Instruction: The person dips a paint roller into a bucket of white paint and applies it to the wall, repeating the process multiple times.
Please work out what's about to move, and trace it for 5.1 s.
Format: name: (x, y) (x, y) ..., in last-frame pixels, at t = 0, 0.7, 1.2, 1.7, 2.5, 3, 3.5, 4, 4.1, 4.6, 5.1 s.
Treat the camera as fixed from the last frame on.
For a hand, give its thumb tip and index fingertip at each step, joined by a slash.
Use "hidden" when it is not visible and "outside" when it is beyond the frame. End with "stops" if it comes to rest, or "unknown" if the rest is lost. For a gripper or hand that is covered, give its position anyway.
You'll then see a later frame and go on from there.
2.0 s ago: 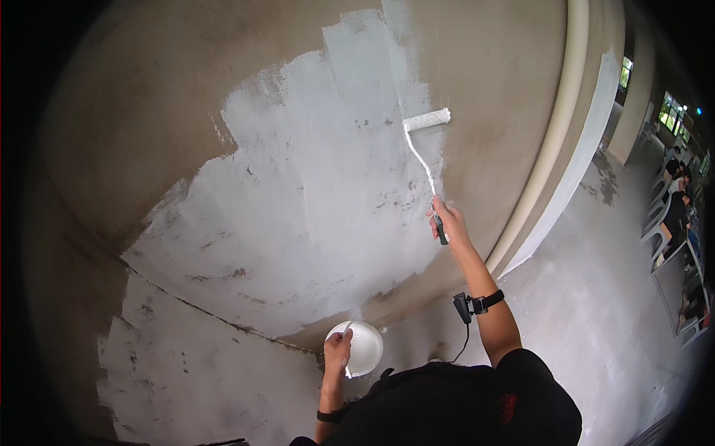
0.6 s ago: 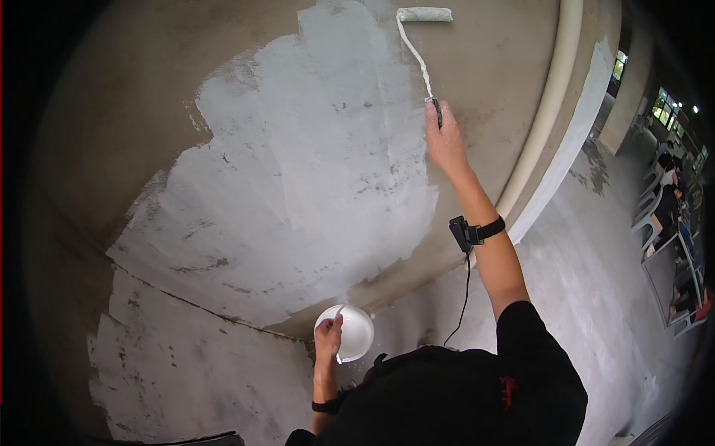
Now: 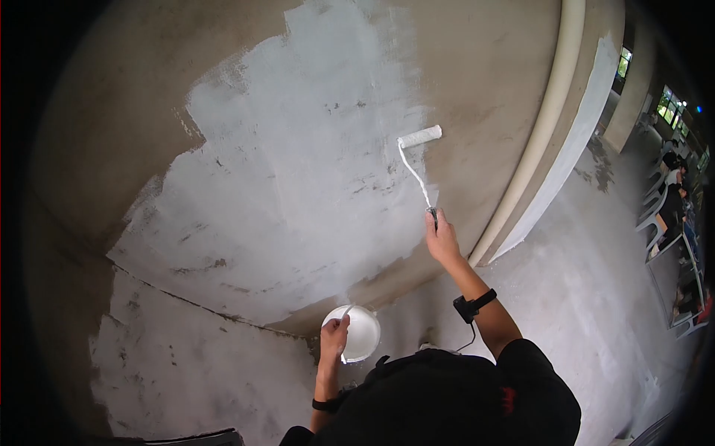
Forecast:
small white paint roller: (419, 180) (412, 253) (420, 204) (403, 92) (256, 178) (291, 227) (326, 271) (270, 225) (254, 212) (296, 260) (312, 268)
white paint bucket: (352, 333) (350, 337) (344, 338) (340, 339) (325, 348) (303, 361) (294, 359) stops
left hand: (346, 316)/(347, 327) (344, 320)/(344, 332) (340, 321)/(341, 333) (337, 323)/(337, 334) (319, 333)/(321, 344) (295, 346)/(301, 356) (285, 346)/(290, 358) (287, 344)/(292, 356) (287, 344)/(292, 355) (287, 347)/(292, 358) (285, 349)/(290, 360)
right hand: (429, 214)/(433, 215) (423, 274)/(431, 281) (426, 235)/(431, 240) (413, 136)/(418, 140) (282, 225)/(291, 225) (304, 260)/(310, 272) (338, 297)/(344, 309) (285, 262)/(295, 272) (271, 252)/(279, 266) (308, 287)/(314, 300) (326, 293)/(329, 307)

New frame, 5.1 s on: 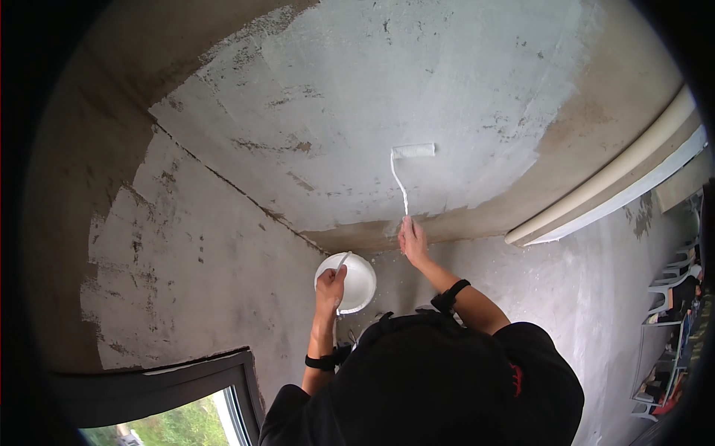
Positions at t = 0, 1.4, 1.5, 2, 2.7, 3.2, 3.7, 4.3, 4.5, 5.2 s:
small white paint roller: (401, 186) (413, 208) (420, 209) (444, 153) (436, 165) (438, 215) (401, 235) (385, 217) (382, 224) (387, 209)
white paint bucket: (346, 282) (352, 289) (354, 289) (374, 280) (377, 286) (382, 289) (372, 296) (341, 294) (334, 292) (334, 295)
left hand: (343, 267)/(341, 281) (350, 270)/(349, 282) (352, 268)/(351, 280) (369, 263)/(367, 274) (373, 269)/(371, 280) (374, 272)/(373, 286) (364, 284)/(365, 294) (337, 284)/(337, 295) (331, 281)/(331, 293) (332, 284)/(331, 297)
right hand: (408, 218)/(403, 233) (422, 233)/(420, 250) (427, 237)/(425, 253) (451, 186)/(445, 203) (443, 196)/(438, 216) (442, 233)/(442, 252) (410, 255)/(410, 273) (391, 238)/(388, 256) (388, 242)/(386, 259) (396, 231)/(393, 251)

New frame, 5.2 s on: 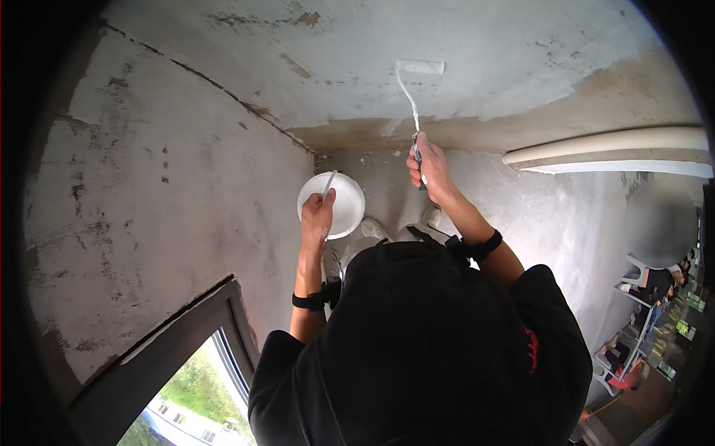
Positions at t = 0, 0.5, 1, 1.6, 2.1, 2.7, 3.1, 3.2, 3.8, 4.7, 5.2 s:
small white paint roller: (412, 105) (400, 126) (396, 127) (430, 123) (418, 132) (454, 114) (431, 134) (428, 133) (470, 128) (503, 117) (485, 134)
white paint bucket: (333, 205) (339, 206) (338, 220) (341, 215) (343, 222) (355, 213) (362, 216) (360, 221) (356, 215) (375, 201) (401, 196)
left hand: (331, 191)/(328, 206) (336, 193)/(334, 208) (335, 208)/(334, 221) (338, 204)/(336, 217) (339, 211)/(338, 224) (354, 204)/(349, 217) (362, 207)/(357, 222) (359, 210)/(356, 223) (359, 205)/(355, 220) (378, 190)/(371, 206) (403, 182)/(395, 197)
right hand: (423, 133)/(415, 156) (404, 141)/(400, 159) (398, 135)/(394, 152) (437, 142)/(432, 160) (419, 137)/(417, 149) (464, 134)/(458, 154) (435, 138)/(435, 152) (430, 137)/(429, 150) (475, 144)/(468, 154) (510, 143)/(499, 151) (488, 143)/(484, 154)

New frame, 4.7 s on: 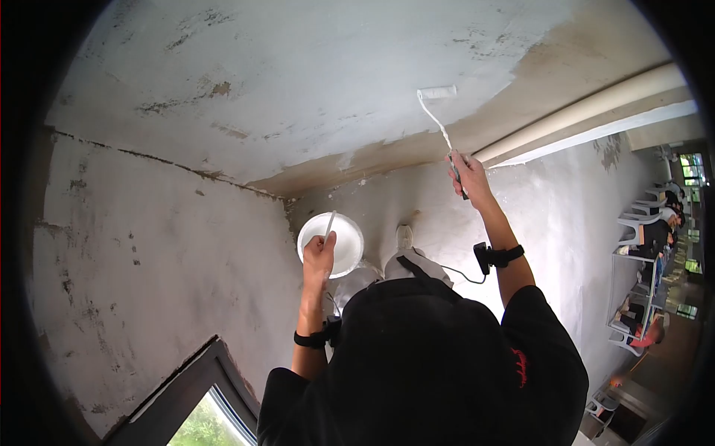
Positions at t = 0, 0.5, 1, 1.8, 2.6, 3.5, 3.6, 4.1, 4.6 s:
small white paint roller: (441, 128) (433, 148) (493, 116) (493, 150) (487, 214) (484, 202) (484, 202) (500, 197) (502, 190)
white paint bucket: (332, 244) (355, 235) (410, 212) (452, 193) (478, 196) (484, 192) (483, 192) (467, 190) (462, 191)
left hand: (332, 233)/(329, 250) (352, 221)/(349, 237) (398, 193)/(396, 207) (447, 172)/(441, 186) (473, 183)/(470, 188) (477, 183)/(480, 187) (476, 182)/(479, 188) (456, 177)/(458, 182) (449, 177)/(452, 183)
right hand: (454, 153)/(446, 164) (438, 156)/(436, 169) (504, 141)/(495, 156) (507, 170)/(504, 181) (504, 213)/(515, 216) (505, 202)/(503, 197) (504, 202)/(502, 197) (525, 201)/(525, 197) (530, 193)/(525, 188)

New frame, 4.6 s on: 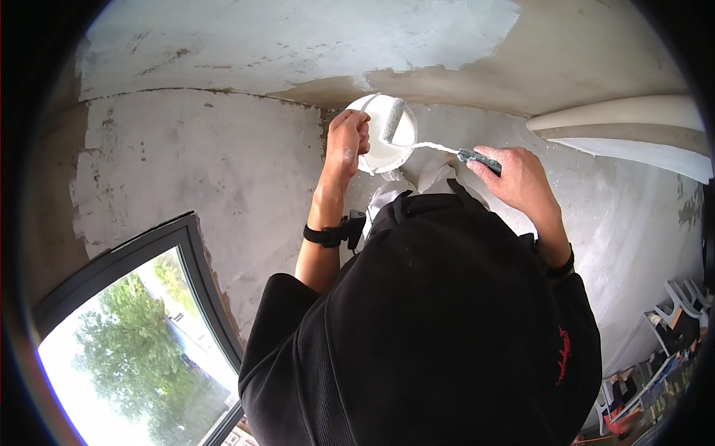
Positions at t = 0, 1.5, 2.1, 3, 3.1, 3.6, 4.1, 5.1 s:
small white paint roller: (430, 145) (447, 40) outside outside hidden hidden hidden (448, 37)
white paint bucket: (380, 134) (321, 147) (310, 155) stops
left hand: (364, 115)/(367, 122) (311, 129)/(314, 134) (298, 138)/(300, 143) (297, 137)/(301, 141) (298, 137)/(300, 141) (294, 138)/(298, 142) (297, 139)/(299, 144) (300, 136)/(300, 143)
right hand: (475, 164)/(481, 156) (459, 107)/(472, 95) (443, 45)/(458, 34) outside outside unknown

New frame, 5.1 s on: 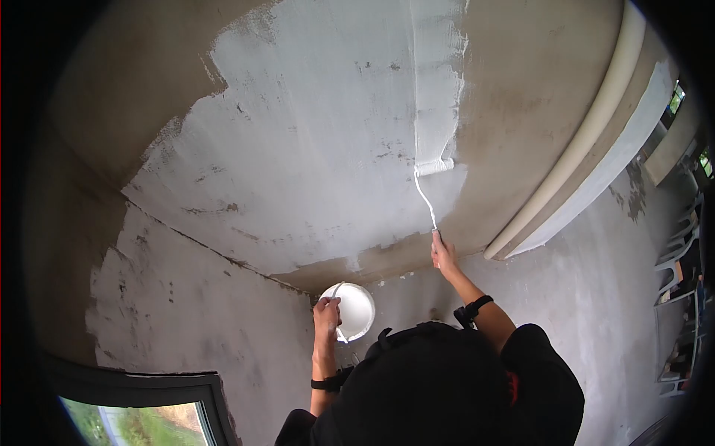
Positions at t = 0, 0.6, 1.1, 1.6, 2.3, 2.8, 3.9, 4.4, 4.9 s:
small white paint roller: (429, 205) (428, 196) (432, 117) (436, 26) (430, 163) (430, 218) (459, 64) (456, 65) (442, 194)
white paint bucket: (346, 311) (343, 313) (347, 309) (345, 313) (346, 313) (354, 308) (351, 310) (353, 306) (361, 305)
left hand: (337, 299)/(338, 304) (336, 299)/(335, 306) (339, 296)/(338, 303) (339, 299)/(338, 305) (340, 299)/(341, 304) (346, 296)/(346, 302) (344, 296)/(344, 301) (347, 293)/(346, 298) (355, 289)/(354, 294)
right hand: (436, 232)/(437, 252) (434, 225)/(434, 246) (437, 154)/(438, 182) (444, 64)/(446, 100) (437, 196)/(436, 218) (439, 240)/(442, 261) (471, 102)/(469, 135) (466, 103)/(463, 134) (451, 220)/(451, 243)

